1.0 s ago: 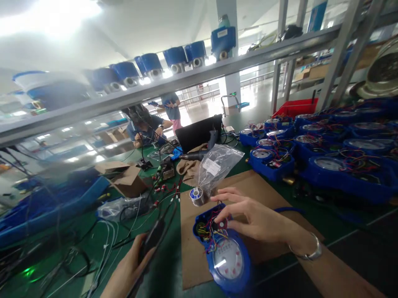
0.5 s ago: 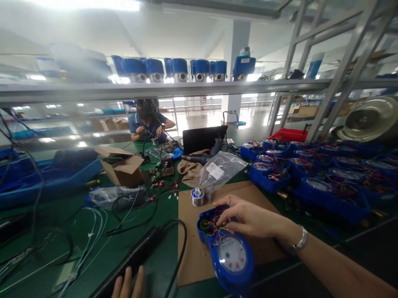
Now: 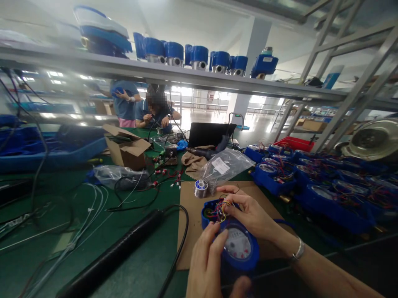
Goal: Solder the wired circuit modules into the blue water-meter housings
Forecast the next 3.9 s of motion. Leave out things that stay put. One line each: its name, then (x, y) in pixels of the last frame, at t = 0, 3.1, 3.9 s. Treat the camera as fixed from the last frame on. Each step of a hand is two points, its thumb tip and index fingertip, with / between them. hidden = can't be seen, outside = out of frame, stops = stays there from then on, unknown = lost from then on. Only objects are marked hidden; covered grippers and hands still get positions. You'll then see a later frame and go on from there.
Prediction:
blue water-meter housing: (231, 236) hidden outside
left hand: (240, 281)/(224, 239) outside outside

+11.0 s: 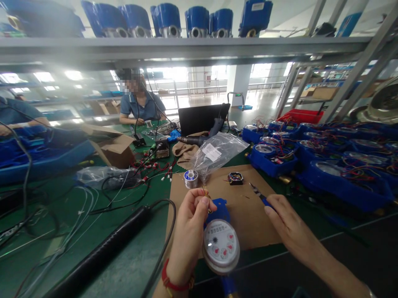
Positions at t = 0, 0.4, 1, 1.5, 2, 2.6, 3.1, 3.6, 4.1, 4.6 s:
blue-handled cutting pliers: (264, 200) (231, 202) (229, 206) (228, 207) (240, 205) (233, 212) (230, 216) (312, 175) (247, 200) (232, 210)
left hand: (206, 195)/(207, 195) (210, 194)/(207, 199) (214, 195)/(211, 203) (216, 193)/(214, 206) (210, 197)/(210, 198) (210, 202)/(210, 215) (215, 205)/(214, 218) (209, 207)/(209, 219) (195, 206)/(198, 207) (206, 201)/(205, 209)
right hand: (267, 208)/(260, 204) (234, 208)/(229, 217) (229, 212)/(227, 221) (230, 211)/(226, 224) (243, 214)/(227, 210) (233, 217)/(236, 232) (231, 222)/(237, 239) (290, 182)/(280, 192) (254, 208)/(241, 204) (234, 215)/(226, 225)

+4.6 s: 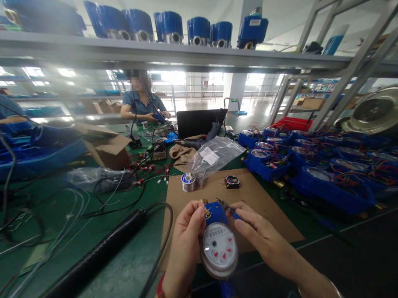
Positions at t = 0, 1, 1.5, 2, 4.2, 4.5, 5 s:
blue-handled cutting pliers: (231, 213) (227, 219) (242, 202) (249, 214) (257, 244) (251, 236) (242, 232)
left hand: (206, 204)/(204, 212) (213, 208)/(209, 218) (204, 206)/(204, 218) (179, 230)/(178, 220) (214, 260)/(217, 259) (213, 216)/(216, 220) (220, 215)/(220, 224)
right hand: (233, 218)/(225, 228) (228, 226)/(227, 245) (252, 205)/(243, 205) (255, 221)/(244, 217) (264, 258)/(249, 244) (252, 247)/(244, 254) (240, 237)/(236, 245)

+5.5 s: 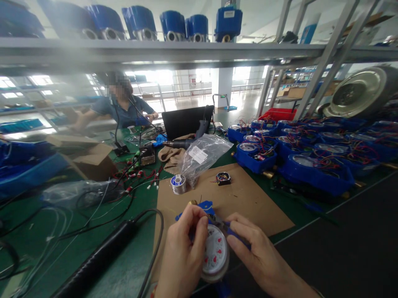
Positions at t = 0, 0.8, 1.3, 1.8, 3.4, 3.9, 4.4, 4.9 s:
water meter with white dial: (212, 250) (214, 248) (215, 249) (201, 248) (191, 236) stops
blue-handled cutting pliers: (229, 231) (240, 202) (241, 210) (228, 219) (231, 217) (250, 194) (249, 198) (249, 198)
small black wired module: (223, 178) (223, 178) (223, 178) (223, 178) (223, 178) (217, 234) (218, 234) (212, 226)
left hand: (207, 215)/(208, 228) (187, 213)/(189, 223) unknown
right hand: (226, 233)/(226, 247) (240, 206)/(236, 209) (239, 222)/(241, 206) (214, 249)/(205, 230) (239, 241)/(230, 206) (245, 216)/(238, 199) (219, 233)/(219, 237) (224, 225)/(222, 233)

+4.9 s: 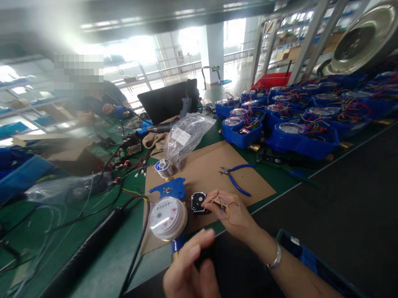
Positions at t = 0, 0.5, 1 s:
right hand: (203, 201)/(202, 209) (218, 188)/(218, 196) (230, 172)/(230, 176)

